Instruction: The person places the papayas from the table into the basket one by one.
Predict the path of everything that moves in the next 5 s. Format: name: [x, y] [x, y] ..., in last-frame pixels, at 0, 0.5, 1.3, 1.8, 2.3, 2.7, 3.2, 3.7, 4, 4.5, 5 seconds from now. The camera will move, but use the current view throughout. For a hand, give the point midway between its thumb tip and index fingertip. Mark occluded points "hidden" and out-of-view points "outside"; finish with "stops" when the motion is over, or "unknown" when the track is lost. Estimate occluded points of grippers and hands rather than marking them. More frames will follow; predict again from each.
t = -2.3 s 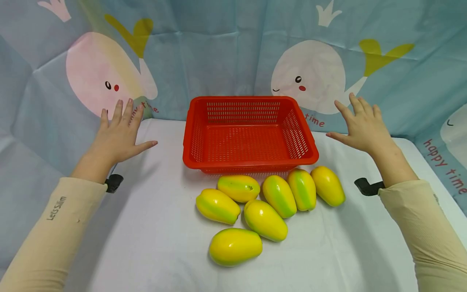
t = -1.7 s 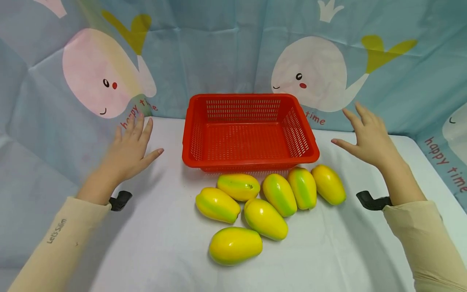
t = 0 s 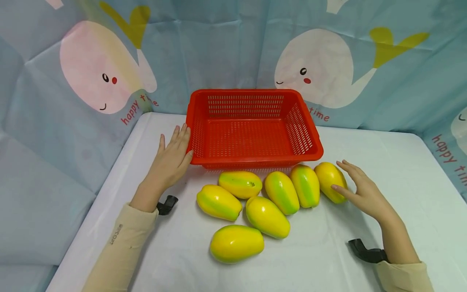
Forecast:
yellow papaya: [331, 182] [331, 182] [332, 181] [334, 180] [336, 179] [338, 177] [343, 168] [344, 158] [340, 150] [323, 141] [310, 135]
right hand: [332, 175] [328, 177] [329, 177] [332, 175] [335, 174] [338, 171] [344, 162] [345, 153] [342, 145] [324, 136] [310, 130]

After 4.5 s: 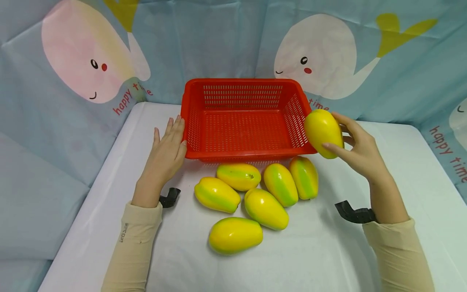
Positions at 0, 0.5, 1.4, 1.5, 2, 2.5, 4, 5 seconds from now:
yellow papaya: [324, 134] [311, 128] [291, 125] [289, 125] [281, 124] [277, 130] [279, 141] [279, 141]
right hand: [325, 129] [311, 122] [288, 119] [287, 119] [277, 118] [270, 125] [275, 127] [312, 139]

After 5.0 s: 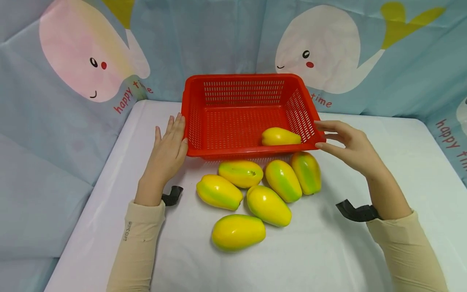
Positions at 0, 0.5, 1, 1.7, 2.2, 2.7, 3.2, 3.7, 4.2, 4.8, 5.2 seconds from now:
yellow papaya with green stripe: [306, 173] [306, 173] [306, 173] [308, 171] [311, 170] [313, 168] [313, 168] [318, 166] [327, 164] [335, 161] [341, 158]
right hand: [314, 135] [329, 157] [326, 162] [313, 167] [312, 165] [310, 165] [311, 165] [316, 163] [326, 161] [335, 156] [343, 153]

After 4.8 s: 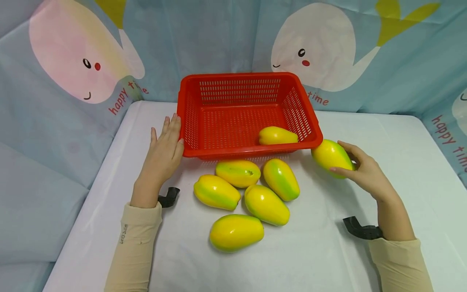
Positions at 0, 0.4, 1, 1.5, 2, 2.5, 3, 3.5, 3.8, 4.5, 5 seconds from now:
yellow papaya with green stripe: [332, 159] [338, 156] [345, 148] [348, 140] [341, 132] [326, 125] [308, 122] [291, 120] [280, 119] [255, 123] [247, 126]
right hand: [332, 154] [340, 151] [347, 144] [351, 135] [343, 127] [328, 121] [308, 117] [292, 115] [278, 115] [251, 122] [243, 125]

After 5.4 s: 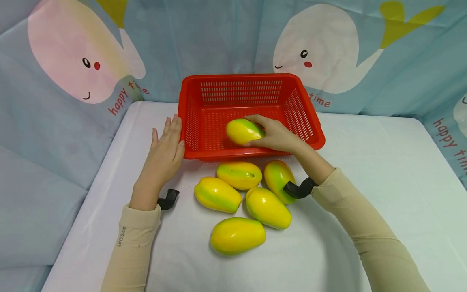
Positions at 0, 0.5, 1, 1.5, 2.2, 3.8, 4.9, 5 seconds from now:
yellow papaya with green stripe: [246, 132] [246, 135] [246, 136] [252, 140] stops
right hand: [240, 130] [240, 133] [239, 133] [242, 130] [255, 127] [305, 168] [292, 178] [293, 177]

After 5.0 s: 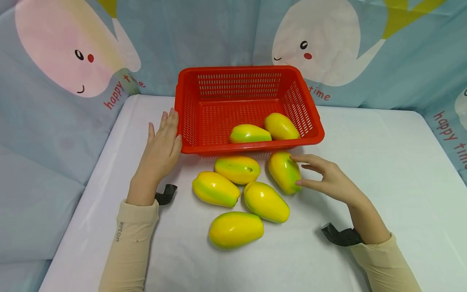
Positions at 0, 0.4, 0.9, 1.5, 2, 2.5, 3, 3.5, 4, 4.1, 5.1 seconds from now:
yellow papaya with green stripe: [285, 173] [288, 170] [294, 167] [294, 163] [295, 163] [295, 163] [298, 162] [297, 167] [295, 163] [292, 160] [242, 129]
right hand: [291, 172] [293, 166] [294, 161] [290, 161] [291, 162] [292, 162] [295, 162] [293, 166] [291, 163] [288, 160] [239, 129]

